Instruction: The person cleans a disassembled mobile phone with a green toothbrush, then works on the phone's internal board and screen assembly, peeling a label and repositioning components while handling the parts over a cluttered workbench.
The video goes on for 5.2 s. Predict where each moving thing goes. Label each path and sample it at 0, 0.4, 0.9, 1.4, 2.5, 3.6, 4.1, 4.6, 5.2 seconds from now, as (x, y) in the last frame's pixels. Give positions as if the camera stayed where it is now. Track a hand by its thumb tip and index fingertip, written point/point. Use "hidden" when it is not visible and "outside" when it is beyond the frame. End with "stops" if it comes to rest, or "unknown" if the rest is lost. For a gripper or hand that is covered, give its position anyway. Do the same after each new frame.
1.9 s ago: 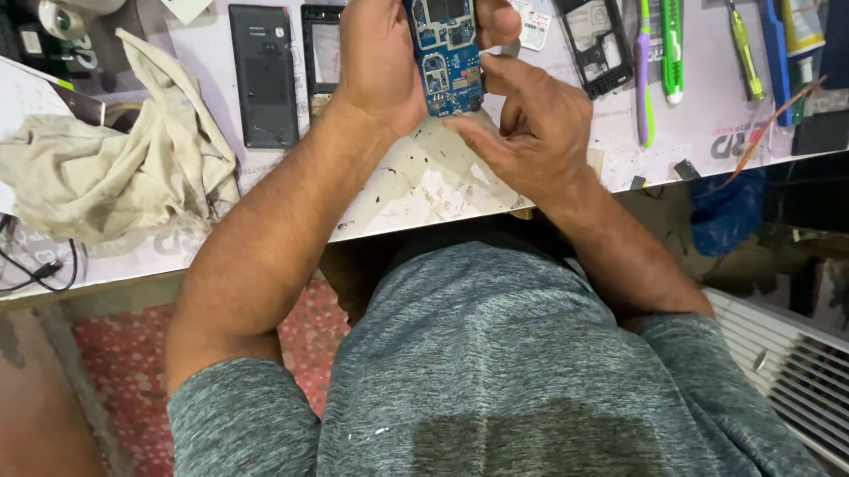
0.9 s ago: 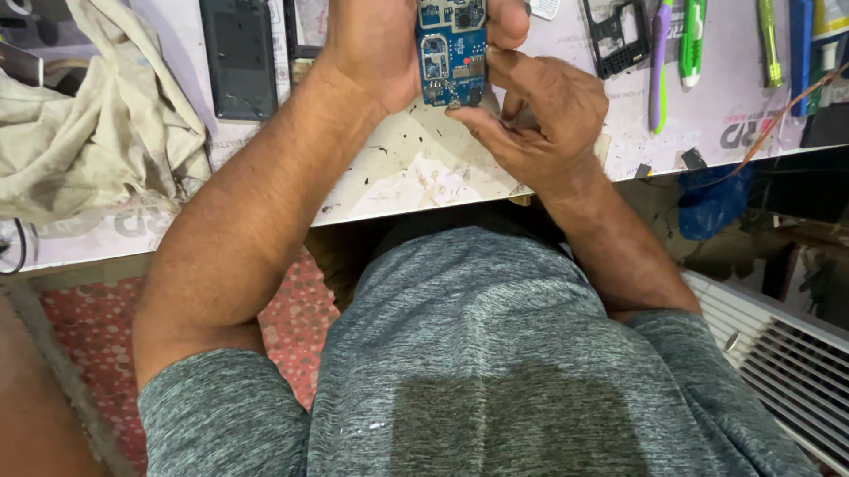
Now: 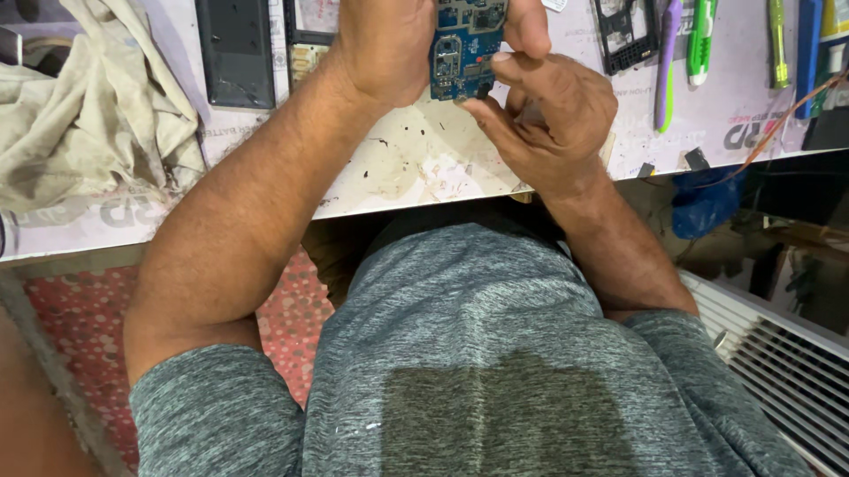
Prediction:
blue phone circuit board with screen: (468, 27) (470, 29) (483, 17) outside outside outside outside outside outside
left hand: outside/(517, 38) outside outside outside outside outside outside outside outside
right hand: (459, 101)/(501, 59) (468, 100)/(505, 77) (477, 75)/(520, 48) (490, 45)/(531, 15) outside (611, 4)/(616, 9) outside (543, 22)/outside (525, 20)/outside

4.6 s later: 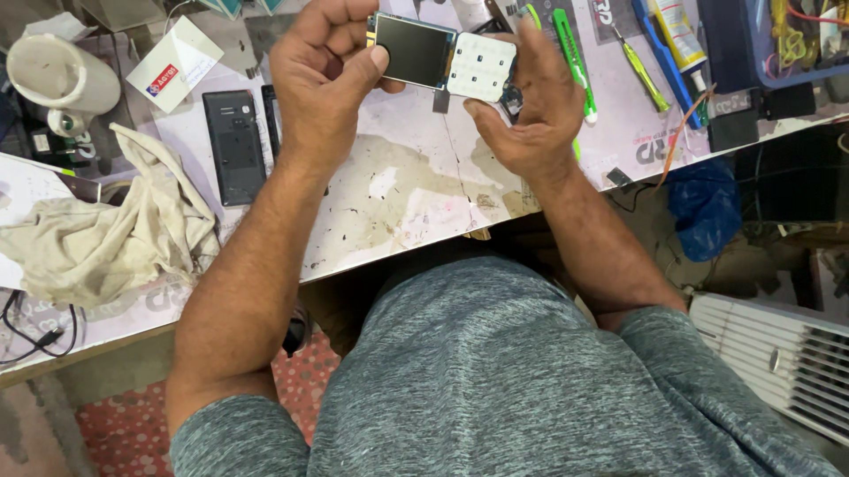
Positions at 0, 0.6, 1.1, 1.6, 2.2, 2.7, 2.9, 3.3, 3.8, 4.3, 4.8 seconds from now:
blue phone circuit board with screen: (442, 58) (433, 62) (437, 62) (380, 66) (383, 68) (412, 81) (428, 85) (432, 86) (428, 77) stops
left hand: (378, 49)/(374, 6) (373, 49)/(370, 13) (383, 75)/(375, 19) (357, 59)/(388, 9) (420, 67)/(426, 27) (463, 122)/(456, 48) (469, 140)/(453, 51) (428, 72)/(436, 59) (420, 59)/(426, 45) stops
right hand: (469, 103)/(523, 25) (456, 105)/(504, 43) (462, 100)/(509, 47) (404, 134)/(445, 68) (402, 131)/(428, 71) (409, 130)/(433, 68) (411, 147)/(426, 76) (444, 160)/(419, 138) (441, 146)/(421, 135) (440, 145)/(424, 135) (457, 125)/(530, 52)

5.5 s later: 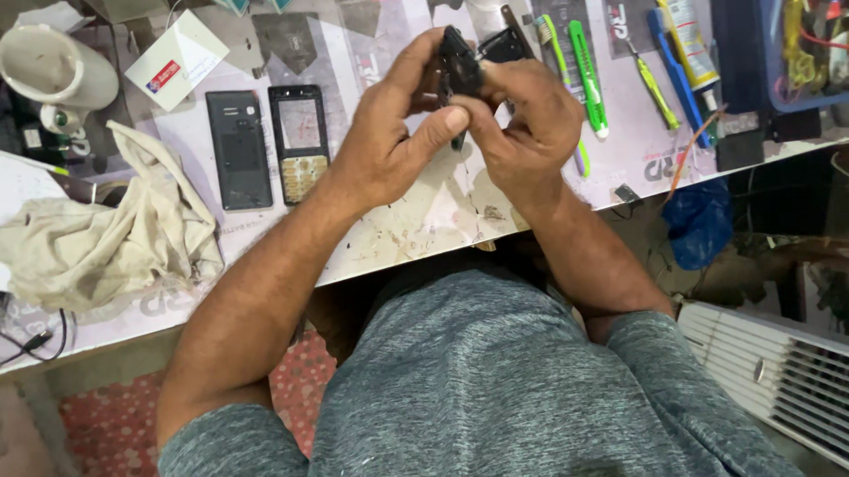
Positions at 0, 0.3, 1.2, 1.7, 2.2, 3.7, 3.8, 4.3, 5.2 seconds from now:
blue phone circuit board with screen: (458, 82) (428, 118) (433, 137) (432, 138) (434, 138) (442, 100) (451, 101) (460, 106) (453, 104)
left hand: (460, 117)/(446, 44) (428, 89)/(466, 86) (436, 139)/(477, 114) (436, 139)/(480, 116) (439, 140)/(481, 119) (448, 109)/(427, 37) (446, 112)/(435, 36) (467, 108)/(465, 63) (457, 101)/(459, 62)
right hand: (457, 96)/(484, 70) (449, 104)/(461, 79) (469, 124)/(478, 94) (469, 125)/(476, 97) (468, 124)/(480, 96) (443, 136)/(459, 97) (441, 130)/(456, 99) (474, 101)/(477, 92) (490, 86)/(502, 71)

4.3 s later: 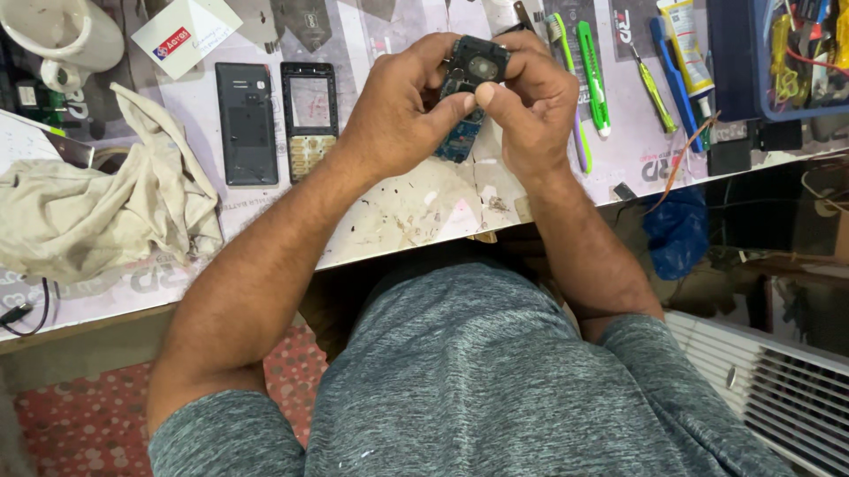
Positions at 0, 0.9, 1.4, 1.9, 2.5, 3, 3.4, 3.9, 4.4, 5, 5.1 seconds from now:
blue phone circuit board with screen: (467, 98) (460, 96) (445, 88) (440, 95) (414, 73) (414, 60) (415, 48) (421, 37) (423, 49) (408, 56) (408, 58)
small white barcode label: hidden hidden (479, 79) (479, 79) (479, 79) (473, 73) (473, 70) (479, 78) (471, 47) (448, 46) (449, 47)
left hand: (474, 101)/(475, 56) (465, 93)/(468, 55) (448, 89)/(454, 46) (449, 80)/(412, 89) (399, 29)/(401, 50) unknown
right hand: (482, 94)/(484, 86) (500, 78)/(511, 65) outside outside (476, 275)/(472, 284) (485, 92)/(482, 64) (488, 88)/(467, 39) (492, 83)/(488, 54) (481, 42)/(490, 21) (469, 59)/(471, 31) (472, 58)/(475, 30)

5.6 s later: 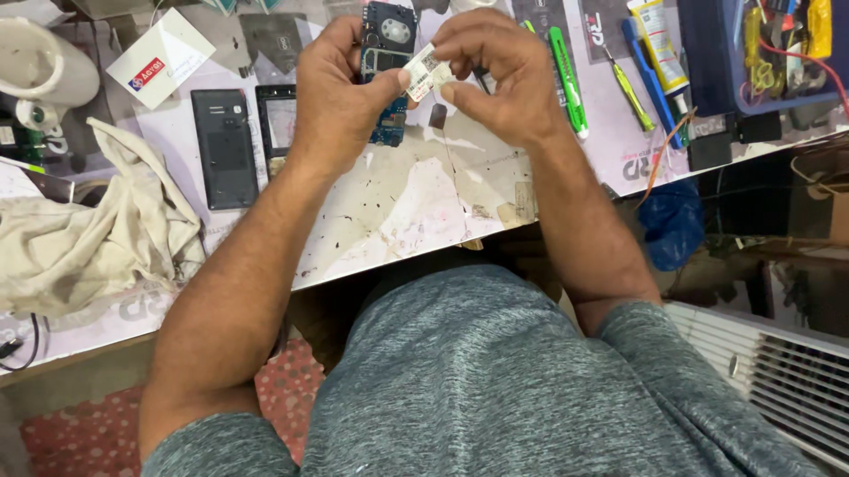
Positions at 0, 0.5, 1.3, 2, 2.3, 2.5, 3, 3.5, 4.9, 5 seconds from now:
blue phone circuit board with screen: (385, 73) (396, 84) (414, 84) (401, 80) (407, 84) (415, 88) (416, 87) (418, 86) (437, 93) (438, 92)
small white barcode label: (426, 73) (431, 87) (438, 71) (448, 81) (441, 79) (428, 82) (423, 75) (421, 72) (439, 83) (439, 83)
left hand: (407, 73)/(398, 41) (415, 83)/(414, 50) (396, 79)/(418, 51) (378, 69)/(400, 60) (386, 77)/(400, 65) (398, 85)/(397, 86) (405, 85)/(416, 83) (402, 77)/(412, 81) (432, 94)/(448, 58) (432, 95)/(450, 55)
right hand: (443, 87)/(439, 50) (452, 100)/(450, 82) (459, 98)/(460, 68) (471, 102)/(466, 69) (458, 103)/(459, 71) (450, 104)/(446, 77) (440, 100)/(442, 77) (439, 96)/(438, 77) (457, 76)/(461, 53) (456, 76)/(460, 57)

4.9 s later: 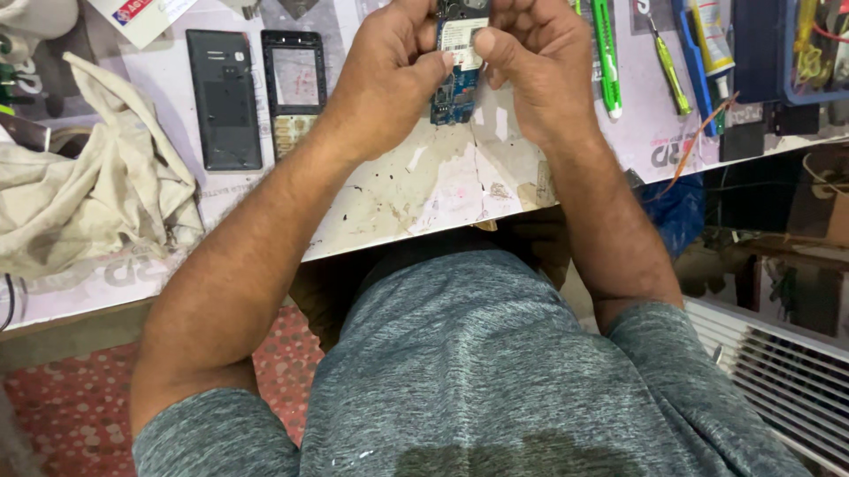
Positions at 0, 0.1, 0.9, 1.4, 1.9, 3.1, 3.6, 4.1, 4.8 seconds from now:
blue phone circuit board with screen: (459, 56) (460, 55) (457, 46) (460, 48) (460, 45) (463, 37) (455, 41) stops
left hand: (453, 56)/(475, 16) (454, 58)/(477, 13) (446, 52)/outside (455, 55)/outside (447, 49)/outside (448, 44)/(462, 3) (445, 35)/(451, 24) stops
right hand: (482, 38)/(488, 12) (481, 38)/(487, 16) (470, 48)/(483, 12) (472, 47)/(486, 16) (474, 48)/(490, 15) (481, 42)/(476, 26) (473, 46)/(469, 33) (470, 51)/(465, 36) (471, 52)/(465, 40)

